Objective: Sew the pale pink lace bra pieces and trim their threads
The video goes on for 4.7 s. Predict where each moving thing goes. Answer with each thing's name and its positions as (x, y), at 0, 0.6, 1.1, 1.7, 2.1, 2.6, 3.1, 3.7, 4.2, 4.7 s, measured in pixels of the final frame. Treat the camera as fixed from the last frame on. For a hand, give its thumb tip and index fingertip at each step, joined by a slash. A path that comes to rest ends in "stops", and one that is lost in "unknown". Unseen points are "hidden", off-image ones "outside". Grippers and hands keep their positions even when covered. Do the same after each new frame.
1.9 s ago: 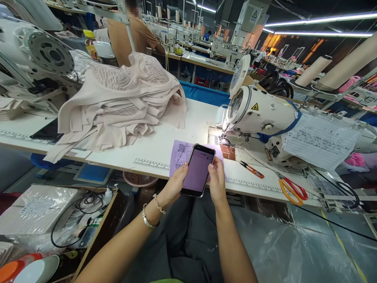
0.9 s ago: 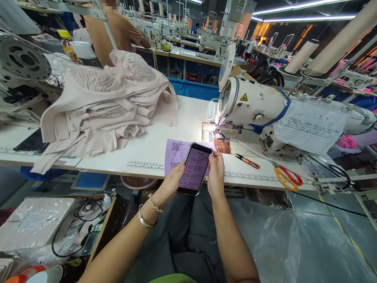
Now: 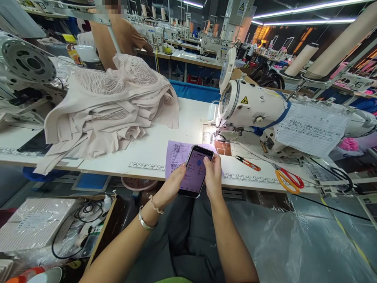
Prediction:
black smartphone: (196, 171) (195, 170) (195, 170) (195, 170) (196, 171) (196, 171) (195, 171) (189, 165) (190, 166) (191, 167)
left hand: (188, 162)/(198, 161) (186, 161)/(198, 163) (186, 161)/(197, 163) (187, 162)/(197, 163) (187, 162)/(197, 162) (187, 162)/(199, 163) (186, 162)/(198, 164) (178, 156)/(193, 158) (179, 157)/(195, 160) (192, 167)/(195, 161)
right hand: (206, 156)/(207, 154) (212, 158)/(208, 156) (212, 158)/(208, 157) (211, 158)/(208, 157) (212, 157)/(209, 157) (214, 157)/(210, 157) (210, 156)/(209, 157) (190, 187)/(210, 153) (195, 176)/(208, 152) (197, 175)/(208, 153)

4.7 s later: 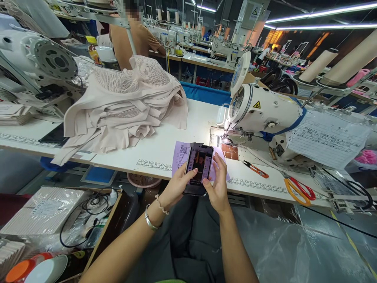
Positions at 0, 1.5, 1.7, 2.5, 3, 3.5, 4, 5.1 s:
black smartphone: (199, 169) (260, 141) (260, 138) (260, 143) stops
purple paper slip with QR code: (188, 160) (199, 162) (199, 161) (200, 163) (280, 228) (266, 240) (255, 249) hidden
left hand: (200, 168)/(202, 163) (189, 160)/(202, 159) (191, 161)/(202, 159) (206, 197)/(217, 182) (201, 205)/(209, 200) (205, 213)/(208, 213) unknown
right hand: (204, 177)/(216, 155) (252, 150)/(270, 146) (250, 142)/(266, 140) (211, 185)/(210, 172) (291, 239)/(280, 224) unknown

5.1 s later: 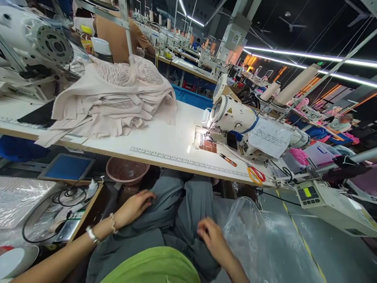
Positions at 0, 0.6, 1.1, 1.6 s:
left hand: (151, 204)/(153, 203) (143, 213)/(137, 218) (165, 129)/(165, 134) (203, 140)/(204, 138)
right hand: (200, 234)/(201, 240) (198, 246)/(197, 249) (224, 161)/(221, 157) (228, 156)/(226, 156)

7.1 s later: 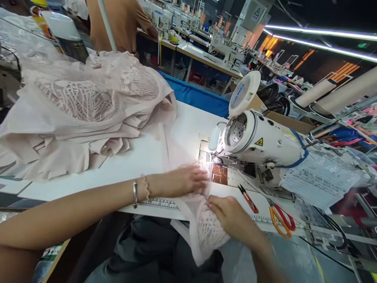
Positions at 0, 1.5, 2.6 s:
pale pink lace bra piece: (199, 206) (207, 188) (207, 189)
left hand: (197, 182)/(202, 184) (211, 180)/(210, 172) (210, 180)/(212, 167)
right hand: (212, 203)/(213, 215) (219, 170)/(216, 172) (217, 173)/(212, 165)

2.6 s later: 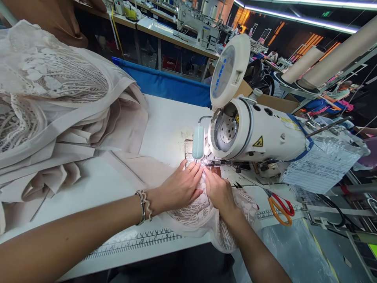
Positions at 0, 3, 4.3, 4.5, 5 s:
pale pink lace bra piece: (201, 198) (203, 180) (205, 178) (205, 177) (204, 170)
right hand: (209, 176)/(203, 167) (215, 173)/(206, 170) (222, 176)/(211, 169) (221, 178)/(208, 173) (218, 175)/(205, 168)

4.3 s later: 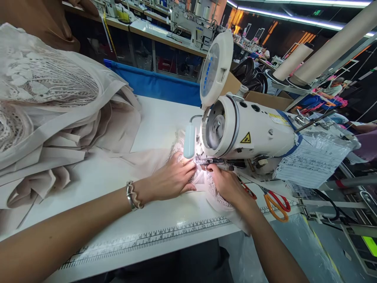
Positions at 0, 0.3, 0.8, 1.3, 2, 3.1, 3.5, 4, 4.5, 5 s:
pale pink lace bra piece: (200, 177) (200, 177) (198, 169) (197, 170) (197, 173) (191, 176) (191, 180) (188, 178) (185, 176) (184, 176)
right hand: (217, 175)/(206, 168) (216, 176)/(203, 172) (213, 174)/(200, 167) (214, 174)/(201, 167) (208, 170)/(210, 170) (210, 171)/(199, 166) (208, 171)/(199, 169) (209, 173)/(201, 177) (210, 173)/(197, 171) (210, 172)/(199, 172)

